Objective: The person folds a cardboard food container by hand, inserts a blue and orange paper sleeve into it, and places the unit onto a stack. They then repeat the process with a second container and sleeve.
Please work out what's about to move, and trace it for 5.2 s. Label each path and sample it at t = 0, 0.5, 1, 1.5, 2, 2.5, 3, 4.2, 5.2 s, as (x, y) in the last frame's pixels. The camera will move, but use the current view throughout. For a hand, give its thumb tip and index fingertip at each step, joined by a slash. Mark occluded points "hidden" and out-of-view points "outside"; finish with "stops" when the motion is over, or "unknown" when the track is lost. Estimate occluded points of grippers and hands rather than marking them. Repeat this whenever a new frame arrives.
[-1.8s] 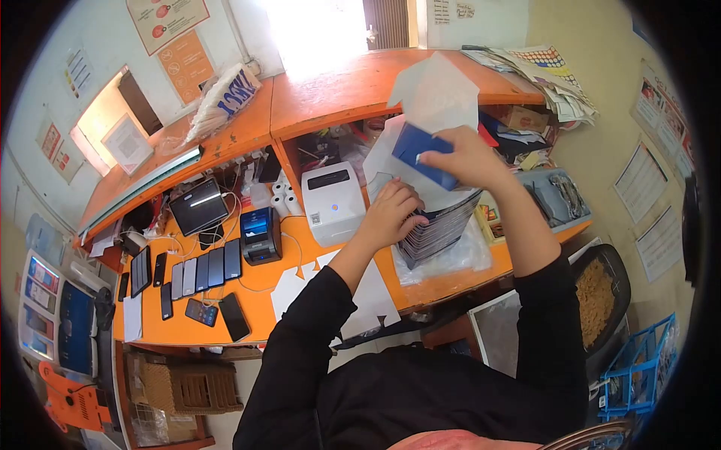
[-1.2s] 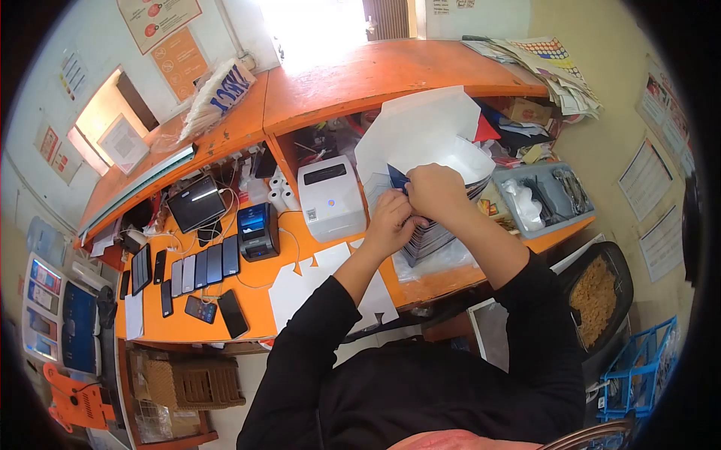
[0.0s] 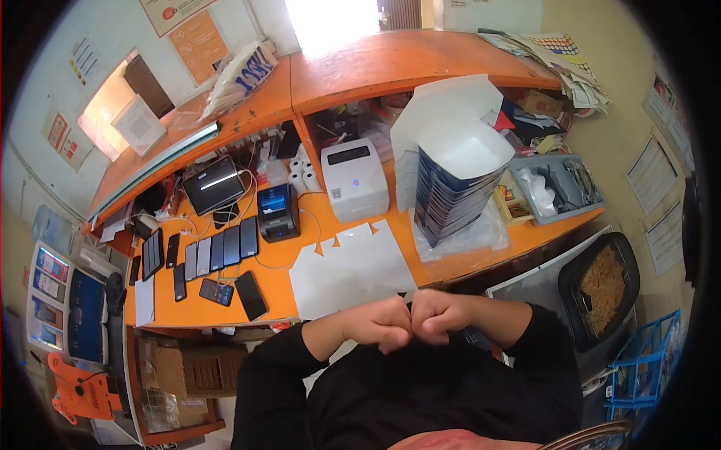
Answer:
blue and white cardboard food container: (351, 270) (351, 270) (351, 270) (351, 270) (351, 270) (351, 270) (351, 270) (347, 274) (326, 311)
left hand: (400, 342)/(387, 348) (399, 358)/(405, 341) (384, 345)/(399, 346) (304, 320)/(305, 317) (295, 339)/(325, 285) (336, 367)/(339, 307) (333, 372)/(318, 304) (332, 329)/(336, 333) (321, 318)/(328, 323)
right hand: (427, 333)/(447, 335) (406, 284)/(397, 325) (356, 288)/(348, 310) (328, 325)/(331, 308) (281, 375)/(291, 288) (284, 386)/(250, 343) (286, 351)/(298, 302) (393, 307)/(386, 294) (353, 295)/(361, 293)

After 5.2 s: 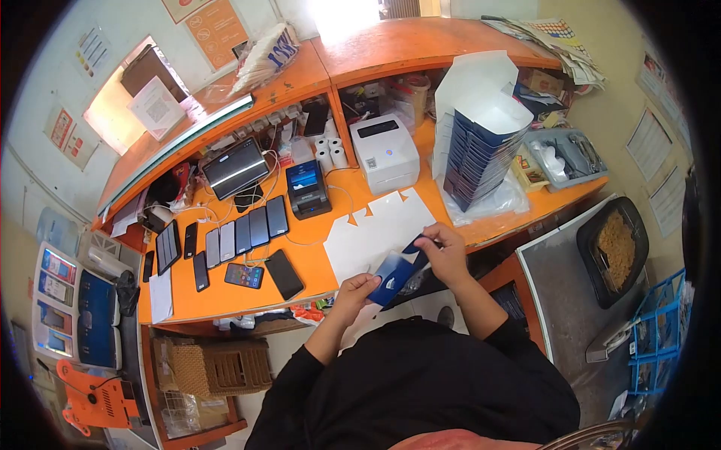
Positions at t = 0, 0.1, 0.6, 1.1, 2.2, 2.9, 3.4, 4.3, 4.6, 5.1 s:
blue and white cardboard food container: (381, 270) (380, 272) (369, 268) (378, 230) (322, 245) (379, 250) (372, 242) (430, 278) (454, 246) (488, 184)
left hand: (377, 277)/(382, 282) (370, 281)/(376, 285) (372, 272)/(377, 275) (359, 262)/(369, 252) (373, 267)/(384, 264) (378, 281)/(379, 281) (393, 273)/(390, 269) (402, 281)/(393, 287) (426, 268)/(405, 246) (488, 245)/(434, 184)
right hand: (414, 244)/(420, 241) (411, 240)/(417, 239) (385, 280)/(389, 275) (446, 222)/(438, 198) (380, 274)/(376, 248) (402, 254)/(398, 248) (400, 258)/(413, 234) (458, 275)/(458, 252) (490, 237)/(483, 223) (526, 228)/(528, 169)

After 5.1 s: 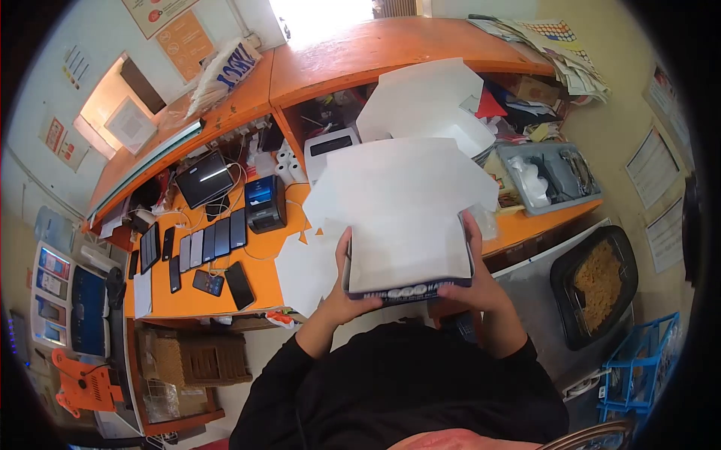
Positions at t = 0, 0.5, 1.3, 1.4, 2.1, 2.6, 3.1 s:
blue and white cardboard food container: (406, 231) (455, 120) (437, 104) (440, 112) (446, 120) (435, 121) (435, 121)
flat blue and white cardboard container blank: (309, 270) (309, 270) (309, 270) (309, 270) (309, 270) (328, 255) (326, 259)
left hand: (386, 304)/(344, 228) (456, 214)/(397, 146) (420, 179)/(415, 167) (423, 181)/(417, 168) (413, 177)/(413, 160) (364, 293)/(366, 276) (354, 271)/(353, 271)
right hand: (438, 291)/(465, 213) (420, 216)/(422, 163) (412, 135)/(415, 126) (416, 144)/(418, 137) (386, 146)/(396, 130) (385, 276)/(375, 267) (382, 274)/(379, 257)

